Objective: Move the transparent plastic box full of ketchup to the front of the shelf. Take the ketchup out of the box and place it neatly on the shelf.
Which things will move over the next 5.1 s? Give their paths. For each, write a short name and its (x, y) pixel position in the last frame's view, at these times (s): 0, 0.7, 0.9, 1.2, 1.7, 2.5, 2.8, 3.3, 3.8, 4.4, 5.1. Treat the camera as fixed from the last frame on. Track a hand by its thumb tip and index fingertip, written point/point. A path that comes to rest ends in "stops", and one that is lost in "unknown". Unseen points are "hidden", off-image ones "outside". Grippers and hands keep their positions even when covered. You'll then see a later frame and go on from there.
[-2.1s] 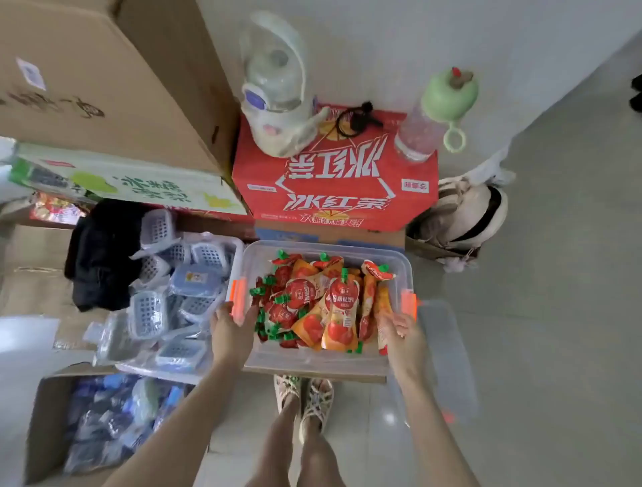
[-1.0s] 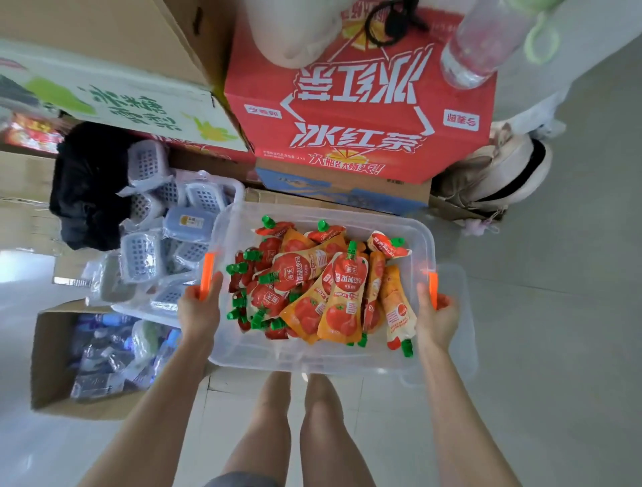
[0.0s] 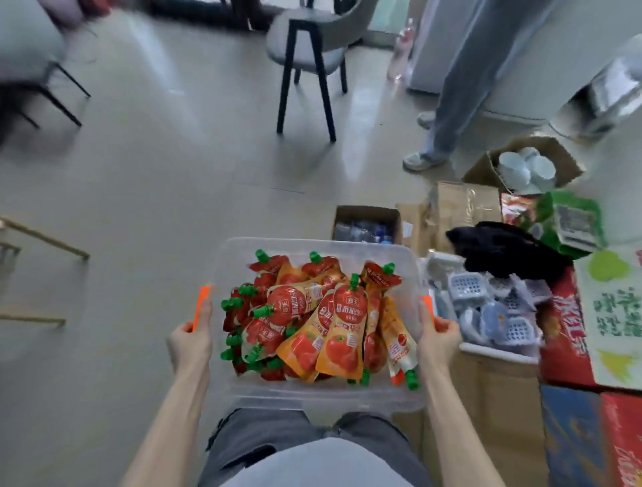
transparent plastic box with orange latches: (316, 323) (97, 153) (54, 109) outside outside outside outside outside outside outside outside
ketchup pouch with green cap: (301, 298) (301, 298) (301, 298) (301, 298) (301, 298) (301, 298) (301, 298) (301, 298) (301, 298) (301, 298) outside
ketchup pouch with green cap: (344, 329) (344, 329) (344, 329) (344, 329) (344, 329) (344, 329) (344, 329) (344, 329) (344, 329) (344, 329) outside
left hand: (208, 291)/(198, 333) outside outside outside outside outside outside outside outside outside outside
right hand: (423, 300)/(428, 321) (147, 80)/(173, 98) (90, 31)/(118, 50) outside/(43, 12) outside outside outside outside outside/(8, 3) outside outside

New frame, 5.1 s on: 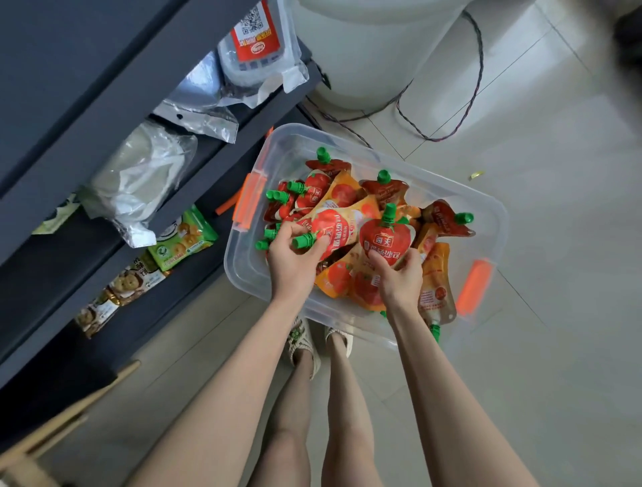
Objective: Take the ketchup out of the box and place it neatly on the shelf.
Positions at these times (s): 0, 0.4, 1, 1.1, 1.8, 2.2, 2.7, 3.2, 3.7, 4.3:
ketchup pouch with green cap: (339, 227) (211, 376) hidden hidden hidden hidden hidden hidden hidden hidden
ketchup pouch with green cap: (380, 259) (340, 335) hidden hidden hidden hidden hidden hidden hidden hidden
left hand: (326, 234)/(312, 234) (194, 360)/(155, 360) unknown
right hand: (371, 248)/(390, 249) (319, 324)/(322, 314) unknown

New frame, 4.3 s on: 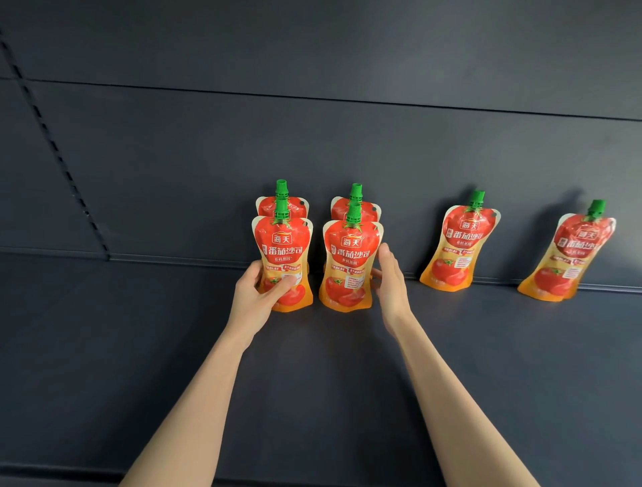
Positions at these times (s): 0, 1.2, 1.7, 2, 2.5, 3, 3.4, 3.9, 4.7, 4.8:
left hand: (295, 275)/(283, 258) (276, 179)/(268, 169) (284, 183)/(284, 178) (285, 181)/(285, 176) (290, 181)/(291, 176) (291, 256)/(266, 234) (298, 271)/(287, 250) (297, 274)/(277, 253) (437, 280)/(428, 267) (457, 274)/(434, 256)
right hand: (380, 244)/(371, 243) (366, 179)/(368, 177) (347, 189)/(345, 182) (349, 188)/(346, 181) (353, 190)/(350, 180) (340, 251)/(369, 233) (340, 275)/(353, 258) (341, 273)/(357, 257) (511, 292)/(506, 289) (533, 288)/(528, 285)

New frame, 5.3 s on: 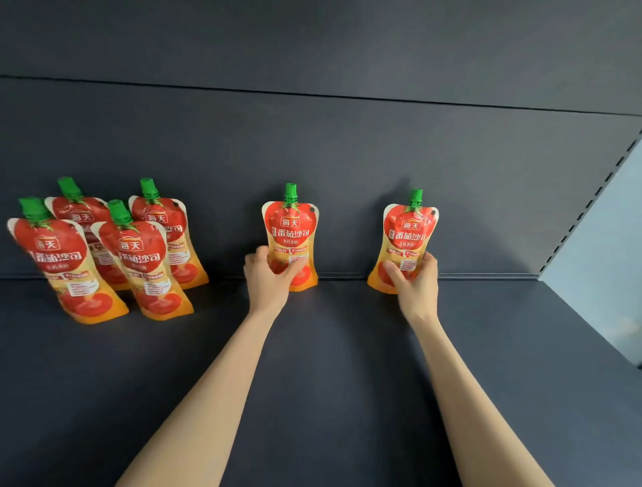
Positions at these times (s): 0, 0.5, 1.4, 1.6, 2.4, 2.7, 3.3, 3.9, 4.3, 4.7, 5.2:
ketchup pouch with green cap: (291, 245) (244, 250) (242, 243) stops
ketchup pouch with green cap: (404, 248) (324, 251) (304, 244) stops
left hand: (304, 258)/(280, 253) (254, 260)/(238, 254) (244, 258)/(226, 244) (243, 259)/(223, 245) (236, 269)/(215, 248) (276, 295)/(278, 282) outside outside outside outside outside
right hand: (385, 260)/(412, 251) (312, 260)/(328, 255) (290, 261)/(311, 244) (289, 261)/(311, 244) (297, 267)/(328, 246) (348, 299)/(354, 288) outside outside outside outside outside

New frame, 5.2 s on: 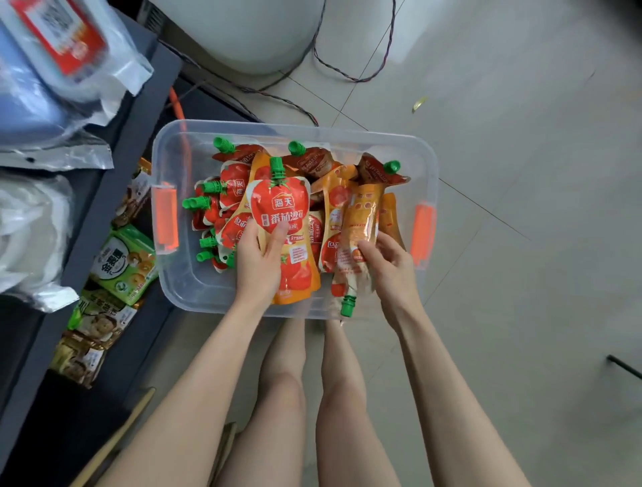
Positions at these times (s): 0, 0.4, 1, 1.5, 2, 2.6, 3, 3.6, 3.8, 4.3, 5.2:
ketchup pouch with green cap: (284, 239) (229, 365) hidden hidden hidden hidden hidden hidden hidden hidden hidden
ketchup pouch with green cap: (358, 241) (330, 339) hidden hidden hidden hidden hidden hidden hidden hidden hidden
left hand: (285, 220)/(279, 225) (234, 298)/(254, 274) unknown
right hand: (360, 240)/(355, 232) (341, 336)/(326, 317) unknown

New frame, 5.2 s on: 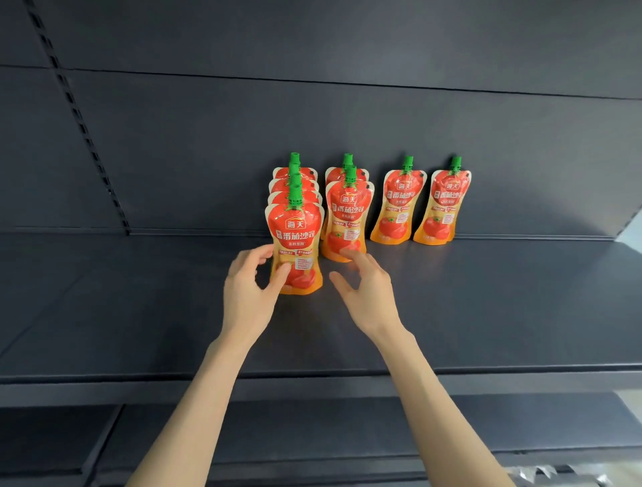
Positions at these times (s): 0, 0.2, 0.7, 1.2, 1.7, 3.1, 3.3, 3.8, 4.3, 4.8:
left hand: (288, 266)/(276, 246) (360, 293)/(356, 271) outside outside outside outside outside outside outside outside
right hand: (332, 271)/(339, 248) (414, 299)/(415, 279) outside outside outside outside outside outside outside outside

